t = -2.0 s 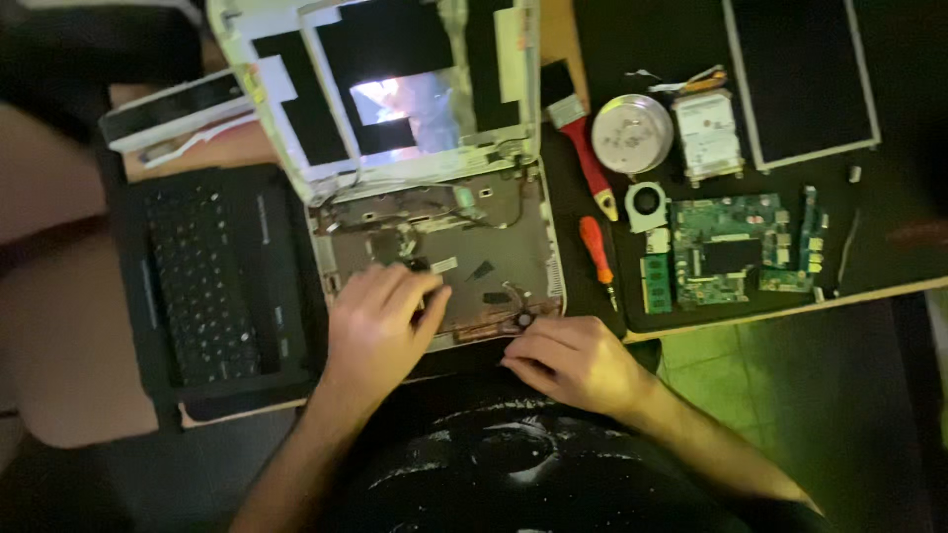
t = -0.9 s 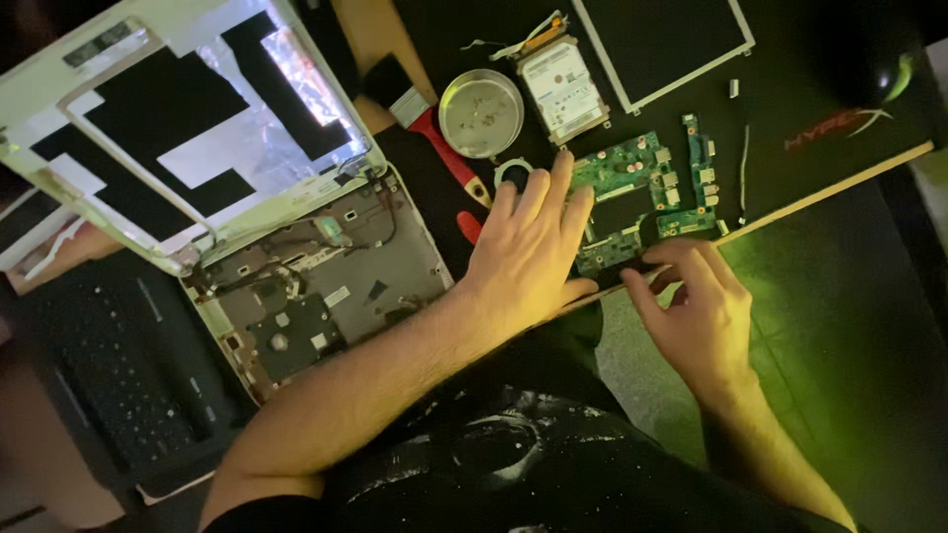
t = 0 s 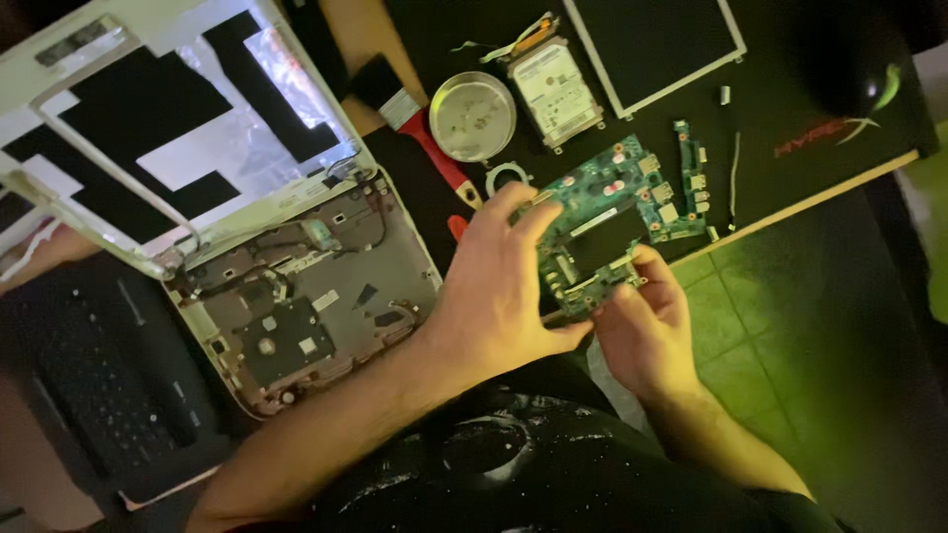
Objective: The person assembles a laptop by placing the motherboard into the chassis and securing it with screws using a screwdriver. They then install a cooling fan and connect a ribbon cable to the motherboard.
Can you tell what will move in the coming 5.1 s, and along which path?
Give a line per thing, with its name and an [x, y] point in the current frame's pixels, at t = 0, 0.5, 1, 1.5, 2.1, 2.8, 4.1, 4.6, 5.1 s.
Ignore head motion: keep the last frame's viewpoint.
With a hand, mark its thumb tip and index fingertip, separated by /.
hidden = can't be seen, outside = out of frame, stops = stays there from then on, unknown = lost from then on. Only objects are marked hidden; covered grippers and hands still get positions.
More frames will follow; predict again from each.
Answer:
green laptop motherboard: [595, 230] [428, 305] [277, 421] [249, 409] [208, 420] [216, 404] [230, 382] [238, 345] [240, 346]
black laptop cable with white connectors: [279, 264] [279, 264] [279, 264] [279, 264] [254, 271] [239, 275] [250, 275] [235, 247] [234, 250]
left hand: [587, 316]/[562, 201] [385, 344]/[384, 315] [305, 487]/[178, 411] [286, 448]/[212, 410] [268, 460]/[199, 413] [275, 441]/[208, 399] [286, 423]/[222, 382] [288, 389]/[223, 361] [288, 388]/[226, 360]
right hand: [609, 284]/[617, 251] [498, 284]/[476, 272] [349, 357]/[343, 329] [268, 351]/[274, 328] [258, 286]/[233, 263] [252, 298]/[238, 276] [268, 279]/[278, 279] [244, 264]/[245, 252] [240, 269]/[245, 255]

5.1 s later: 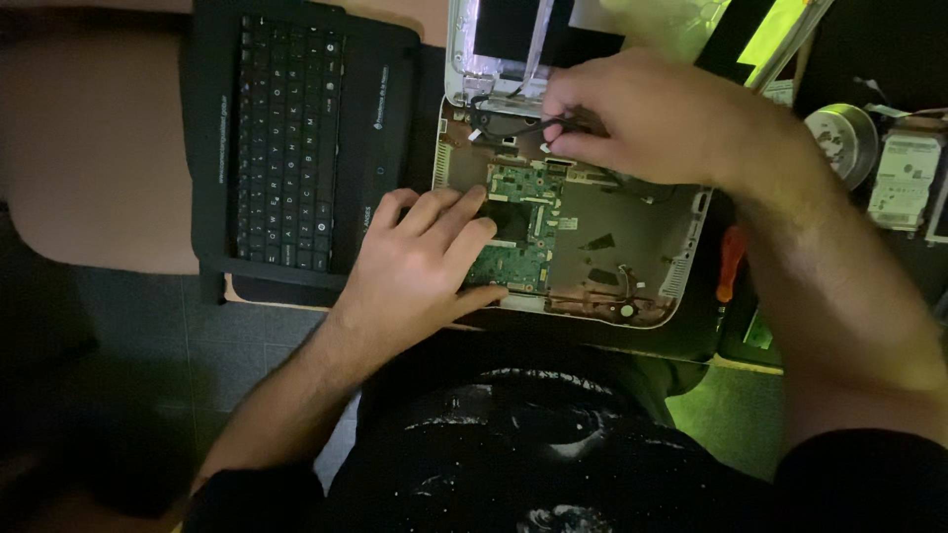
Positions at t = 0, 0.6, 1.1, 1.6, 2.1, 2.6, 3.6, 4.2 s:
green laptop motherboard: [512, 227] [515, 225] [513, 221] [512, 220] [499, 222] [507, 246] [493, 231] [500, 232]
black laptop cable with white connectors: [551, 124] [549, 125] [548, 126] [547, 132] [558, 175] stops
left hand: [498, 286]/[484, 229] [501, 291]/[481, 230] [501, 282]/[488, 209] [487, 288]/[479, 206] [440, 232]/[427, 178] [430, 247]/[441, 229] [432, 220]/[452, 212] [452, 222]/[452, 203]
right hand: [553, 150]/[559, 136] [552, 150]/[559, 137] [550, 151]/[557, 140] [551, 158]/[556, 151] [537, 237]/[543, 187] [539, 328]/[548, 284] [526, 348]/[554, 302] [702, 281]/[741, 249]

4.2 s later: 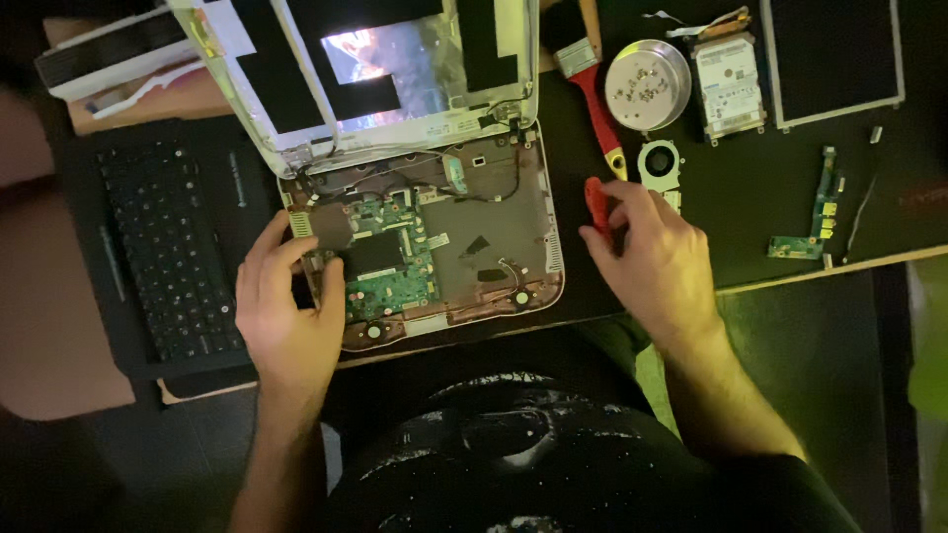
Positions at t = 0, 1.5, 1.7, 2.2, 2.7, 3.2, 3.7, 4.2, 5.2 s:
orange-handled screwdriver: [598, 210] [727, 209] [681, 179] [701, 166] [649, 149] [619, 298] [619, 290] [723, 250] [719, 220]
round metal tin of screws: [647, 86] [647, 86] [647, 86] [647, 86] [648, 80] [601, 213] stops
small laptop cooling fan: [659, 163] [659, 163] [656, 161] [669, 163] [682, 164] [695, 166] stops
left hand: [329, 258]/[311, 242] [411, 282]/[370, 265] [408, 282]/[371, 266] [401, 280]/[373, 267] stops
right hand: [590, 233]/[605, 192] [703, 209]/[730, 208] [643, 181]/[685, 175] [676, 161]/[698, 165] [643, 128]/[655, 135] [610, 271]/[626, 282] [607, 268]/[622, 279] [753, 244]/[707, 237] [695, 214]/[710, 205]

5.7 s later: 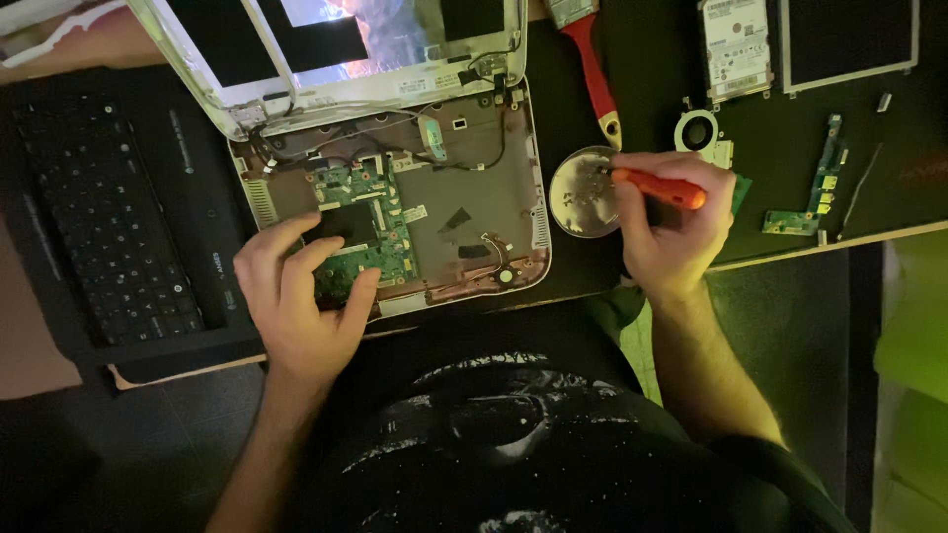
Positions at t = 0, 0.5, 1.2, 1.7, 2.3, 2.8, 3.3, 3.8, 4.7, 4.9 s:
orange-handled screwdriver: [656, 185] [655, 181] [573, 230] [481, 230] [473, 238] [467, 249] [464, 252] [446, 258] [431, 270] [433, 271]
left hand: [374, 263]/[338, 241] [370, 258]/[345, 240] [392, 283]/[358, 260] [395, 269]/[380, 248] [399, 269]/[388, 269] [395, 269]/[385, 270] [393, 269]/[383, 268] [392, 308]/[370, 303] stops
right hand: [626, 176]/[663, 174] [614, 165]/[654, 171] [539, 243]/[597, 215] [458, 244]/[505, 214] [446, 251]/[490, 223] [435, 261]/[479, 240] [428, 271]/[465, 230] [419, 272]/[438, 217] [396, 280]/[412, 228] [397, 278]/[411, 231]

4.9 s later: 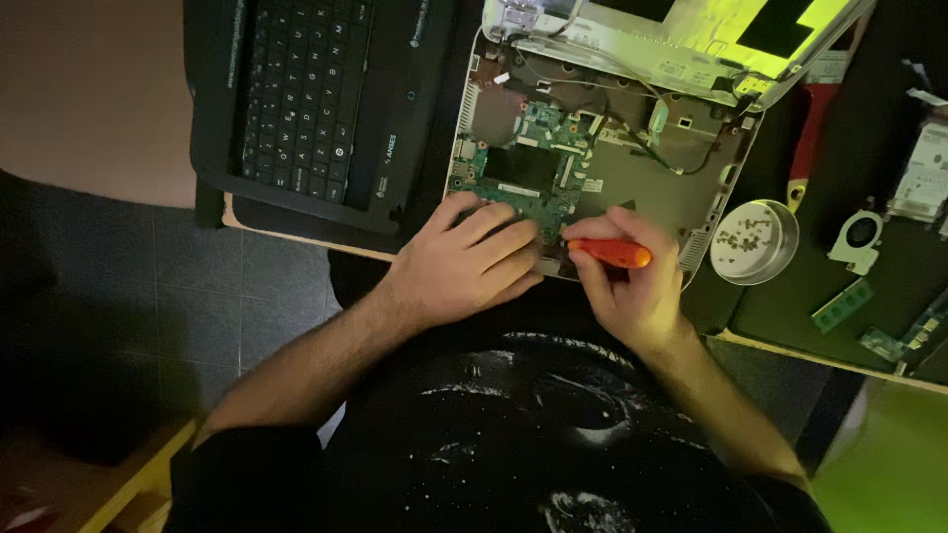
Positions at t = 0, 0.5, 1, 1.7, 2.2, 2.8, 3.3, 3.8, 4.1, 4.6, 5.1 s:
right hand: [563, 242]/[611, 206] [561, 243]/[597, 215] [567, 254]/[562, 246] [588, 258]/[586, 268] [632, 254]/[602, 267] [609, 241]/[609, 282] [559, 268]/[600, 258] [627, 253]/[596, 268] [619, 260]/[597, 257] [607, 261]/[580, 281] [611, 286]/[589, 272]

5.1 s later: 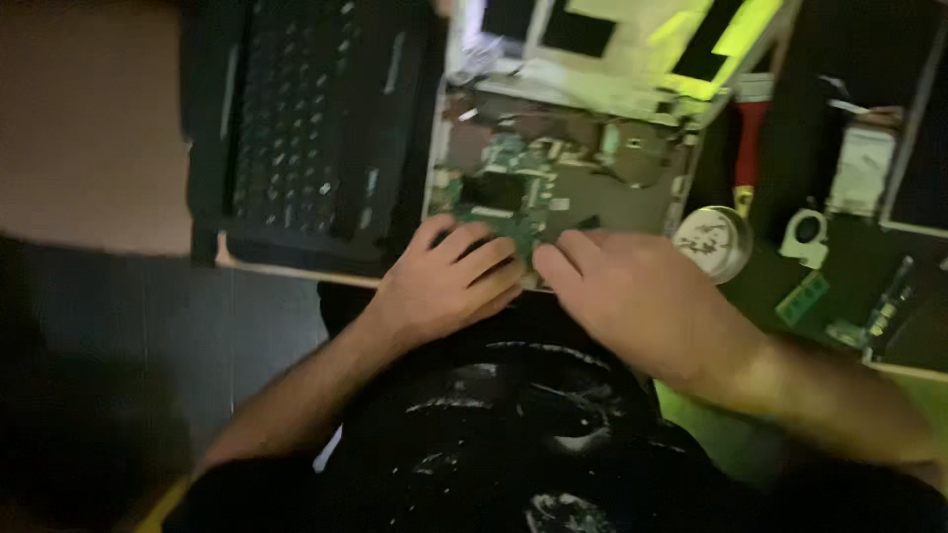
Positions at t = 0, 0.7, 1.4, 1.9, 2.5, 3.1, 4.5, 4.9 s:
orange-handled screwdriver: hidden [795, 318] [793, 256] [781, 251] [785, 253] [798, 252] [813, 256] [820, 255]
left hand: [524, 278]/[515, 266] [531, 286]/[534, 262] [538, 274]/[540, 259] [541, 284]/[538, 258] [540, 279]/[537, 256] [540, 277]/[530, 259] [711, 230]/[719, 230] [713, 240]/[714, 228]
right hand: [581, 290]/[559, 277] [801, 304]/[801, 307] [752, 237]/[792, 246] [748, 235]/[793, 242] [745, 239]/[793, 242] [769, 235]/[820, 240] [780, 240]/[839, 246] [793, 241]/[844, 249]

